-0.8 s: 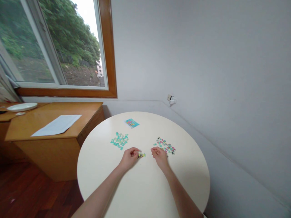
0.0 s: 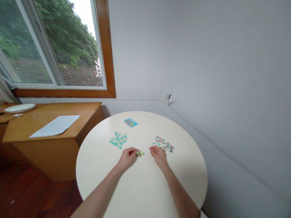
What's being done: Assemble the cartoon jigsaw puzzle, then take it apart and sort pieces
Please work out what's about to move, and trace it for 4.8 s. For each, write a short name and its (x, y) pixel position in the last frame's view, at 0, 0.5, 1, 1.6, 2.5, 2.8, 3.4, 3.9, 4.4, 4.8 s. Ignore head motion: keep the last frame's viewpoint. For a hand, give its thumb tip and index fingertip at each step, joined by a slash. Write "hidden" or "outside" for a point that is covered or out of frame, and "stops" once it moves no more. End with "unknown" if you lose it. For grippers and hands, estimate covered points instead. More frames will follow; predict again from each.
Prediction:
teal jigsaw piece: (138, 151) (138, 152) (138, 152) (137, 153) (138, 154) (138, 155) (138, 156) stops
right hand: (148, 147)/(149, 150) (148, 148)/(149, 150) (148, 148)/(149, 151) (140, 157)/(136, 155) (140, 157)/(140, 160) (140, 157)/(140, 159) (138, 159)/(137, 161) (144, 151)/(142, 153) (146, 149)/(145, 150) (148, 148)/(146, 149)

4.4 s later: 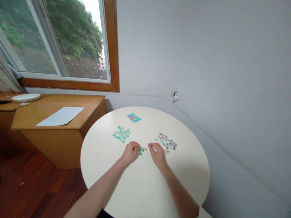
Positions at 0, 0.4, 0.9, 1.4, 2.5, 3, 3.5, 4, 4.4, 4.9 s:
right hand: (150, 144)/(147, 146) (151, 143)/(149, 145) (154, 142)/(152, 143) (165, 144)/(162, 142) (174, 146)/(169, 142) (171, 146)/(167, 147) (166, 150)/(167, 150) (166, 151)/(167, 151) (165, 148)/(165, 146) (163, 141)/(162, 142)

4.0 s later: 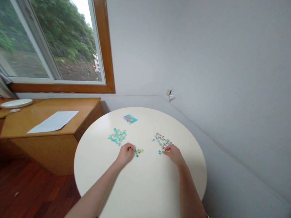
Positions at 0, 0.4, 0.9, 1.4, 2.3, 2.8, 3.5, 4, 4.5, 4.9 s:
multicolored jigsaw piece: hidden hidden hidden hidden (160, 140) (158, 142) (144, 149) (138, 151) stops
left hand: (129, 150)/(134, 151) (129, 150)/(134, 151) (129, 150)/(134, 151) (129, 150)/(134, 151) (129, 150)/(134, 151) (129, 150)/(134, 151) (133, 151)/(136, 150) (136, 152)/(138, 151) stops
right hand: (163, 151)/(165, 151) (161, 148)/(162, 146) (159, 141)/(158, 142) (159, 141)/(160, 143) (159, 141)/(160, 140) (158, 141)/(158, 141) (144, 147)/(144, 148) (140, 153)/(139, 153) stops

